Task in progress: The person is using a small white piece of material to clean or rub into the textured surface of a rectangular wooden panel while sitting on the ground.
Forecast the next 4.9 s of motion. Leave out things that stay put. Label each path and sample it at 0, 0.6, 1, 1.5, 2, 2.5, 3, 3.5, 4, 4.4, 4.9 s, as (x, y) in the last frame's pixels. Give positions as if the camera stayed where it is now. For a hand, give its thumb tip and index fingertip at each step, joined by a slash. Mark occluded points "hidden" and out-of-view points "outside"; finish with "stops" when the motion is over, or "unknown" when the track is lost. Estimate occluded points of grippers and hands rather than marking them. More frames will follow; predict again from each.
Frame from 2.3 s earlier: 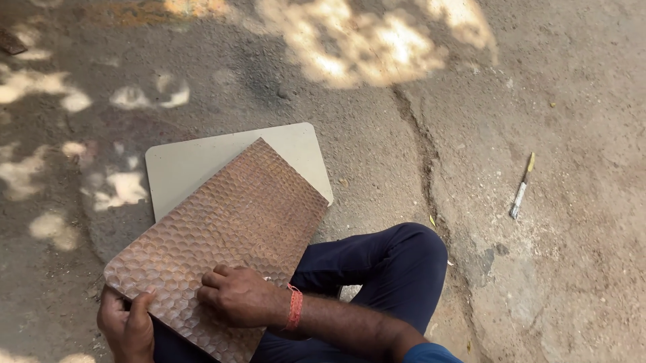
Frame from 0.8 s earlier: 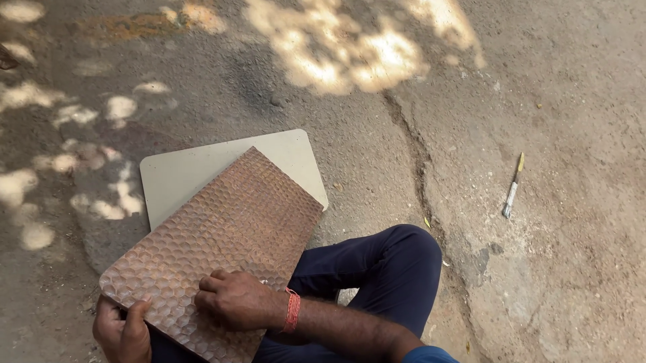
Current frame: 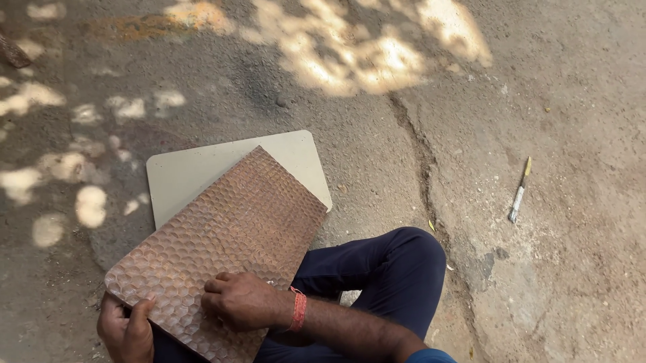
brown honeycomb-textured wooden panel: (220, 253) (221, 253) (220, 253) (233, 232) (222, 253) (224, 251) (222, 252) stops
small white rubbing piece: hidden hidden hidden (235, 285) (210, 330) (201, 333) (200, 333) (202, 339) (198, 341) (202, 341) (200, 334)
left hand: (149, 299)/(132, 277) (150, 297)/(134, 277) (149, 297)/(135, 278) (167, 264)/(147, 249) (159, 293)/(142, 277) (162, 292)/(145, 276) (160, 293)/(141, 276) (159, 294)/(140, 278) stops
right hand: (218, 319)/(213, 305) (216, 320)/(213, 306) (219, 316)/(217, 305) (236, 289)/(237, 286) (214, 330)/(214, 326) (208, 329)/(202, 327) (210, 331)/(202, 329) (211, 337)/(200, 334) (207, 333)/(200, 333) (208, 337)/(203, 333) (211, 328)/(200, 326)

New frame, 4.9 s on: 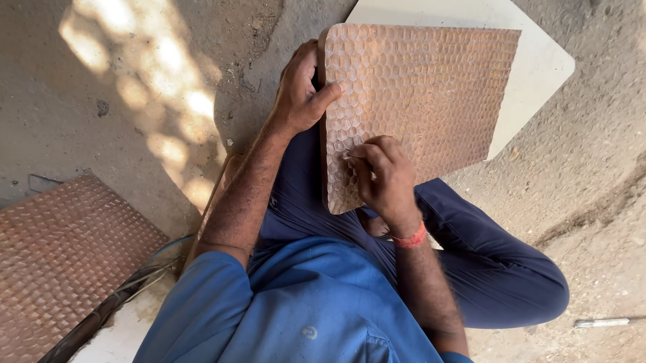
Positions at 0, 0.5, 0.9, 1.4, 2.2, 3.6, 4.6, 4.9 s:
brown honeycomb-textured wooden panel: (417, 106) (419, 106) (420, 108) (417, 108) (414, 109) (409, 115) (400, 110) (396, 104)
small white rubbing piece: (348, 156) (342, 159) (345, 159) (343, 157) (348, 157) (336, 164) (326, 149) (323, 148)
left hand: (341, 86)/(335, 52) (341, 87)/(337, 52) (340, 87)/(336, 52) (340, 86)/(337, 50) (341, 88)/(339, 53) (340, 85)/(338, 51) (332, 72)/(328, 50) (323, 66)/(317, 42)
right hand: (357, 161)/(356, 151) (348, 160)/(351, 152) (349, 171)/(347, 153) (349, 176)/(347, 150) (359, 160)/(356, 153) (341, 164)/(340, 157) (332, 158)/(330, 147) (330, 156)/(333, 144)

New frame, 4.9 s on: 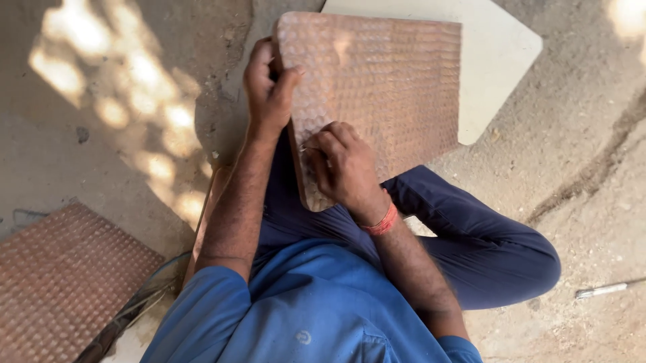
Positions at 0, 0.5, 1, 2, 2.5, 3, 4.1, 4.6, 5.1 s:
left hand: (298, 71)/(290, 49) (297, 66)/(290, 39) (296, 56)/(295, 34) (292, 52)/(290, 35) (294, 51)/(292, 36) (296, 48)/(294, 32) (305, 69)/(298, 50) stops
right hand: (314, 157)/(315, 145) (316, 161)/(317, 143) (322, 155)/(325, 142) (321, 154)/(322, 139) (320, 150)/(324, 132) (320, 153)/(323, 137) (320, 154)/(314, 144) (323, 151)/(318, 145) (322, 147)/(317, 139)

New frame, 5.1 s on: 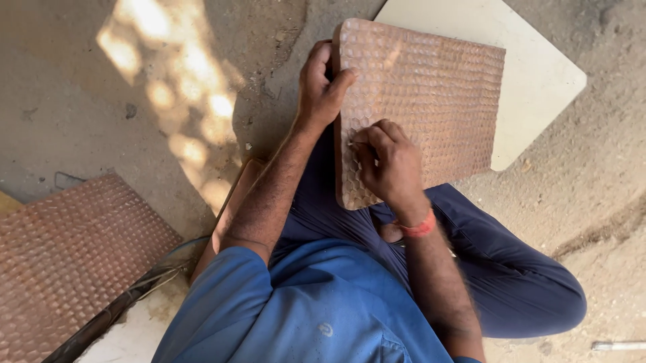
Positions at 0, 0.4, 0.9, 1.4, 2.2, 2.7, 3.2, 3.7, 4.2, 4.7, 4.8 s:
brown honeycomb-textured wooden panel: (419, 111) (419, 111) (420, 112) (417, 110) (417, 112) (415, 110) (430, 109) (435, 110) (429, 106) (418, 111) (419, 109)
small white rubbing piece: (353, 143) (355, 139) (353, 153) (350, 145) (349, 151) (370, 176) (376, 179) (378, 177) (456, 171) (460, 186) (457, 182)
left hand: (354, 71)/(347, 51) (353, 72)/(346, 51) (349, 70)/(342, 49) (350, 71)/(343, 49) (347, 69)/(341, 48) (347, 71)/(343, 52) (355, 141)/(331, 84) (350, 174)/(339, 162) (357, 166)/(355, 149) (362, 161)/(362, 144) (362, 160)/(359, 147)
right hand: (362, 149)/(358, 140) (360, 149)/(358, 136) (360, 163)/(356, 148) (355, 157)/(356, 140) (352, 155)/(350, 148) (376, 177)/(376, 172) (377, 181)/(380, 175) (378, 181)/(384, 174) (455, 171)/(454, 170) (458, 175)/(453, 181) (454, 171)/(448, 177)

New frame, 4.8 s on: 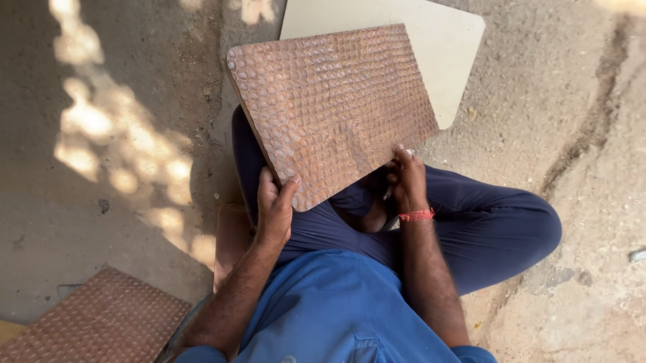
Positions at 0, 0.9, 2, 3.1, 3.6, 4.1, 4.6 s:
brown honeycomb-textured wooden panel: (334, 108) (345, 113) (378, 86) (402, 55) (425, 47) (418, 43) (385, 50)
small white rubbing piece: (409, 153) (374, 192) (366, 173) (396, 127) hidden hidden hidden
left hand: (295, 178)/(292, 167) (315, 177)/(295, 150) (344, 188)/(335, 189) (287, 71)/(271, 65) (299, 68)/(277, 58) (306, 74)/(285, 81) (310, 121)/(275, 83)
right hand: (401, 145)/(399, 152) (391, 146)/(385, 152) (403, 138)/(390, 143) (390, 123)/(389, 136) (537, 51)/(525, 54) (533, 8)/(541, 19) (392, 89)/(407, 73)

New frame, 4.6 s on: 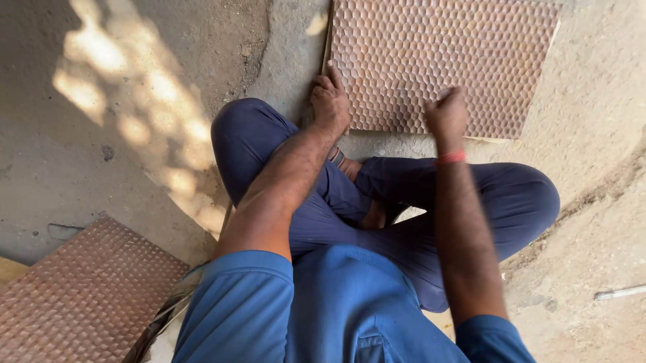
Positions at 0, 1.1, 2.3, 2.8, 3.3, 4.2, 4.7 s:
small white rubbing piece: hidden (372, 109) hidden hidden hidden hidden (339, 89)
left hand: (344, 111)/(326, 65) (331, 97)/(352, 49) unknown
right hand: (430, 103)/(447, 93) (372, 118)/(375, 109) (356, 97)/(349, 80) (351, 93)/(346, 77) (350, 94)/(346, 81) (349, 101)/(345, 82) (342, 95)/(342, 83)

